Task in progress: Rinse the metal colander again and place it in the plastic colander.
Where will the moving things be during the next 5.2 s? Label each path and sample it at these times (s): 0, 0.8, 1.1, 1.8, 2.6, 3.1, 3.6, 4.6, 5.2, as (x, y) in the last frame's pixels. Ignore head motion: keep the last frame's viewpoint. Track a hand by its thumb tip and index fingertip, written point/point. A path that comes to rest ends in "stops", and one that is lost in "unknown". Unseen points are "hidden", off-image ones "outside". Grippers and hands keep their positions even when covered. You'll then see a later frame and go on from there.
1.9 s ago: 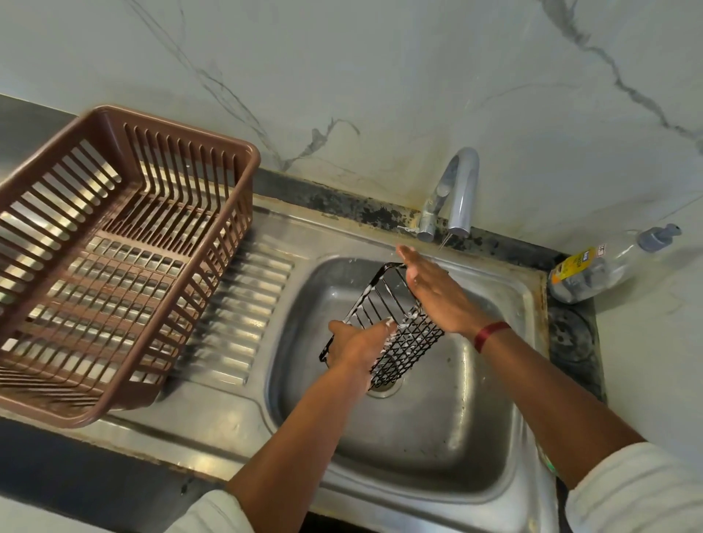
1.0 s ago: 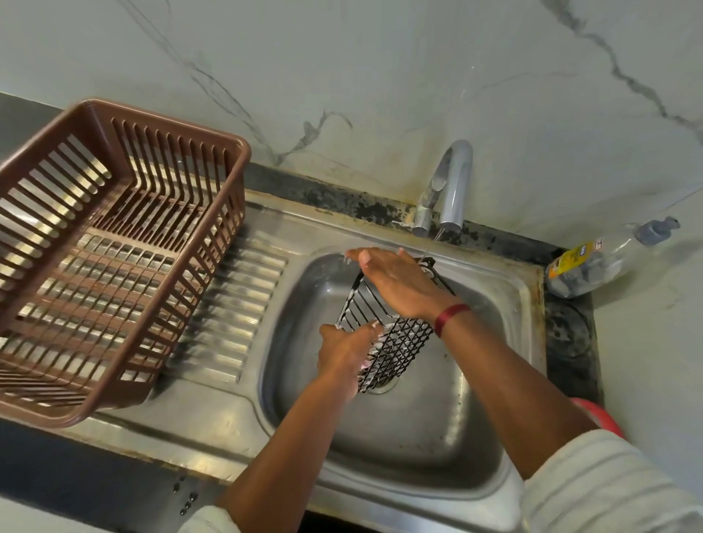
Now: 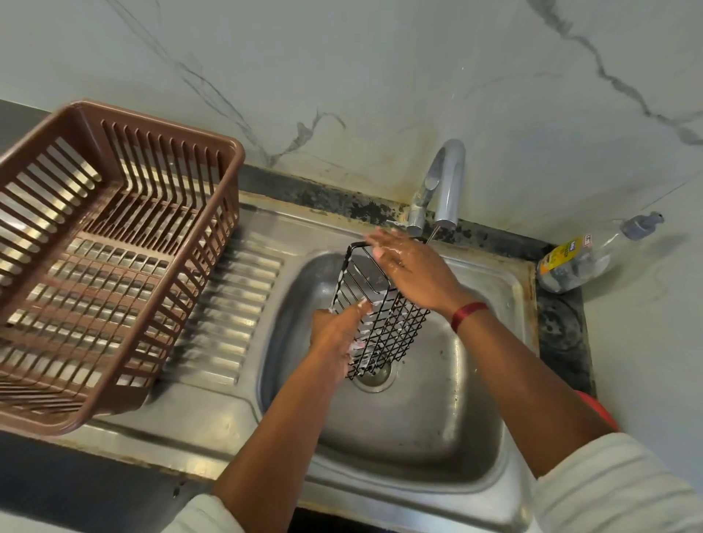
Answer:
black wire basket (metal colander): (379, 308) (390, 307) (386, 312) (384, 302) (393, 315) (383, 309) (377, 301) (392, 296) (381, 294)
left hand: (377, 301)/(339, 310) (360, 313)/(359, 310) (363, 309)/(365, 315) (361, 310)/(356, 308) (350, 323)/(342, 312) (400, 318)/(356, 281) (373, 286)/(332, 261) (364, 269)/(326, 245) (360, 273)/(320, 253)
right hand: (381, 250)/(374, 233) (364, 273)/(362, 234) (382, 271)/(381, 247) (413, 250)/(411, 231) (411, 261)/(421, 269) (408, 233)/(413, 267) (400, 245)/(377, 239) (435, 268)/(411, 279) (420, 257)/(403, 265)

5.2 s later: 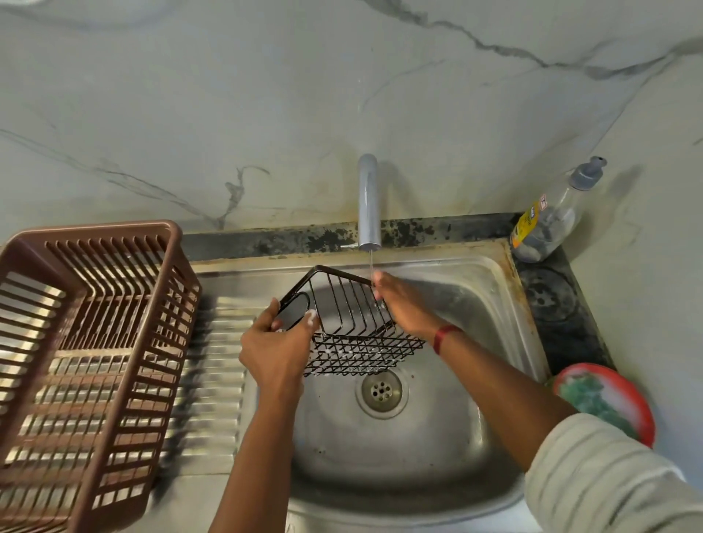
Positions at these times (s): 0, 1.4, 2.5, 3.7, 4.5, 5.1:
black wire basket (metal colander): (350, 324) (373, 333) (371, 324) (360, 333) (358, 335) (367, 341)
left hand: (319, 312)/(280, 302) (313, 353)/(309, 345) (380, 300)/(335, 305) (325, 310)/(326, 318) (326, 311)/(326, 317) (339, 300)/(342, 313)
right hand: (378, 274)/(371, 284) (397, 269)/(423, 277) (343, 250)/(357, 286) (363, 267)/(362, 273) (368, 266)/(368, 263) (343, 281)/(340, 284)

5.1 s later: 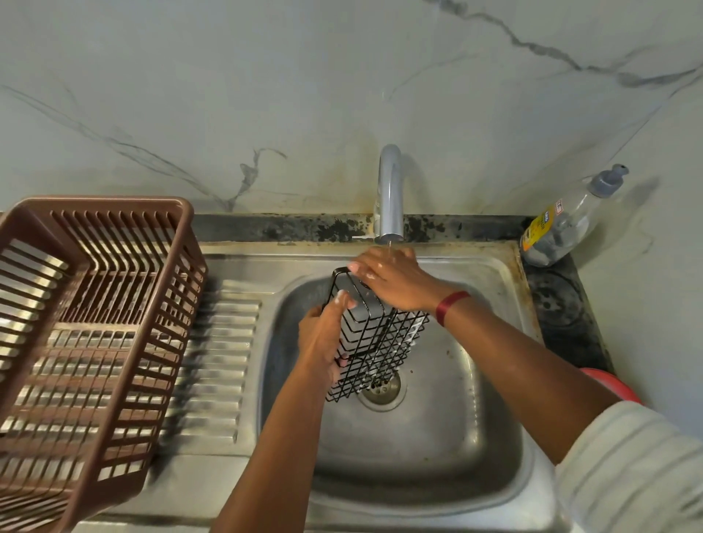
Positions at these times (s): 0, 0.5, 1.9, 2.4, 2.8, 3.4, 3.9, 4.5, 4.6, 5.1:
black wire basket (metal colander): (375, 333) (384, 335) (372, 331) (363, 318) (364, 314) (366, 313) (359, 314) stops
left hand: (350, 290)/(350, 304) (354, 287)/(360, 306) (344, 305)/(344, 310) (304, 308)/(319, 306) (383, 305)/(315, 278) (367, 293)/(304, 281) (362, 293)/(302, 286) (363, 291)/(305, 286) (367, 288)/(309, 284) (364, 293)/(308, 280)
right hand: (354, 271)/(351, 274) (353, 244)/(359, 259) (354, 253)/(353, 264) (373, 256)/(381, 262) (357, 263)/(372, 270) (385, 205)/(369, 220) (367, 206)/(355, 233) (367, 242)/(351, 262) (355, 241)/(336, 255) (375, 254)/(358, 247)

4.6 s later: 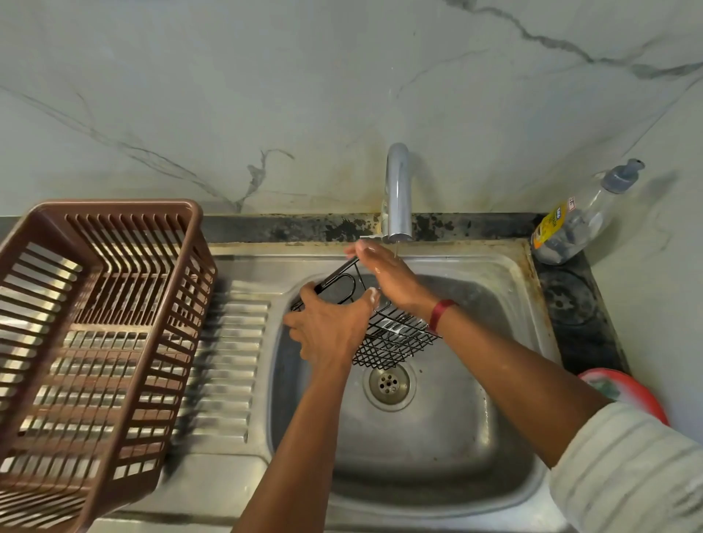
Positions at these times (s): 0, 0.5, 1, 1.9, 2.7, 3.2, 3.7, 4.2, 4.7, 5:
black wire basket (metal colander): (370, 315) (366, 313) (363, 311) (367, 321) (362, 313) (356, 316) (355, 310) (382, 327) (381, 335) (368, 328)
left hand: (375, 289)/(317, 284) (372, 294)/(316, 280) (376, 296)/(319, 277) (389, 306)/(331, 281) (355, 299)/(310, 285) (341, 306)/(290, 281) (333, 298)/(294, 285) (317, 323)/(327, 326) (393, 324)/(354, 313) (399, 316)/(340, 301)
right hand: (362, 241)/(344, 255) (383, 254)/(365, 247) (387, 254)/(371, 255) (373, 287)/(367, 270) (362, 256)/(351, 263) (405, 270)/(390, 280) (364, 256)/(358, 271) (405, 266)/(430, 288) (380, 277)/(410, 291) (369, 256)/(388, 285)

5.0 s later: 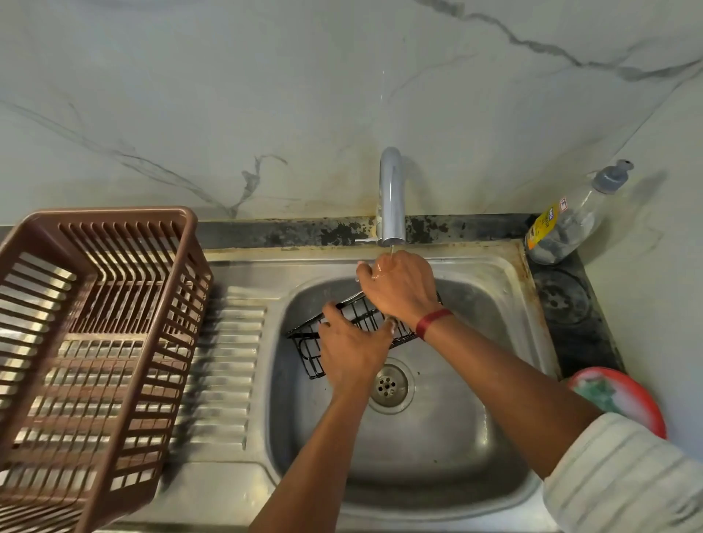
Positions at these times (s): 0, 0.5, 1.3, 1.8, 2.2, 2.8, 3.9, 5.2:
black wire basket (metal colander): (365, 332) (373, 328) (371, 321) (360, 307) (370, 307) (357, 307) (351, 313) (358, 307)
left hand: (396, 319)/(336, 305) (357, 316)/(321, 318) (370, 349)/(365, 348) (373, 331)/(384, 342) (380, 333)/(397, 341) (365, 334)/(375, 342) (361, 335)/(369, 344) (360, 319)/(379, 327)
right hand: (364, 260)/(384, 288) (382, 256)/(376, 272) (387, 253)/(402, 229) (389, 292)/(403, 266) (368, 276)/(384, 243) (360, 272)/(366, 243) (375, 235)/(341, 250) (363, 306)/(368, 266)

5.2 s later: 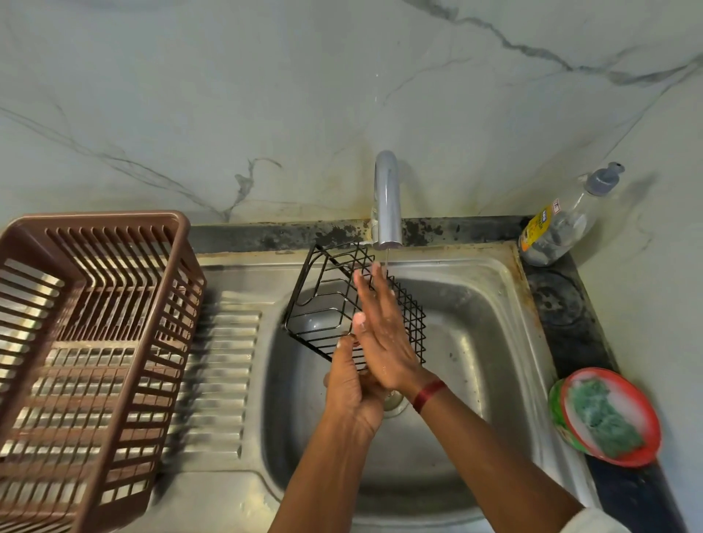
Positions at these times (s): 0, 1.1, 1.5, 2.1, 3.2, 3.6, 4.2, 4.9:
black wire basket (metal colander): (354, 311) (349, 318) (368, 331) (357, 317) (356, 316) (367, 349) (408, 333) (421, 341)
left hand: (357, 323)/(375, 331) (364, 340)/(369, 348) (373, 335)/(369, 352) (367, 325)/(371, 341) (360, 333)/(372, 343) (359, 350)/(333, 362) (342, 310)/(347, 302) (396, 278)/(392, 277)
right hand: (360, 310)/(364, 270) (374, 267)/(374, 258) (365, 289)/(364, 283) (345, 265)/(352, 241) (346, 255)/(351, 221) (384, 285)/(389, 295) (437, 317)/(433, 335) (443, 338)/(443, 343)

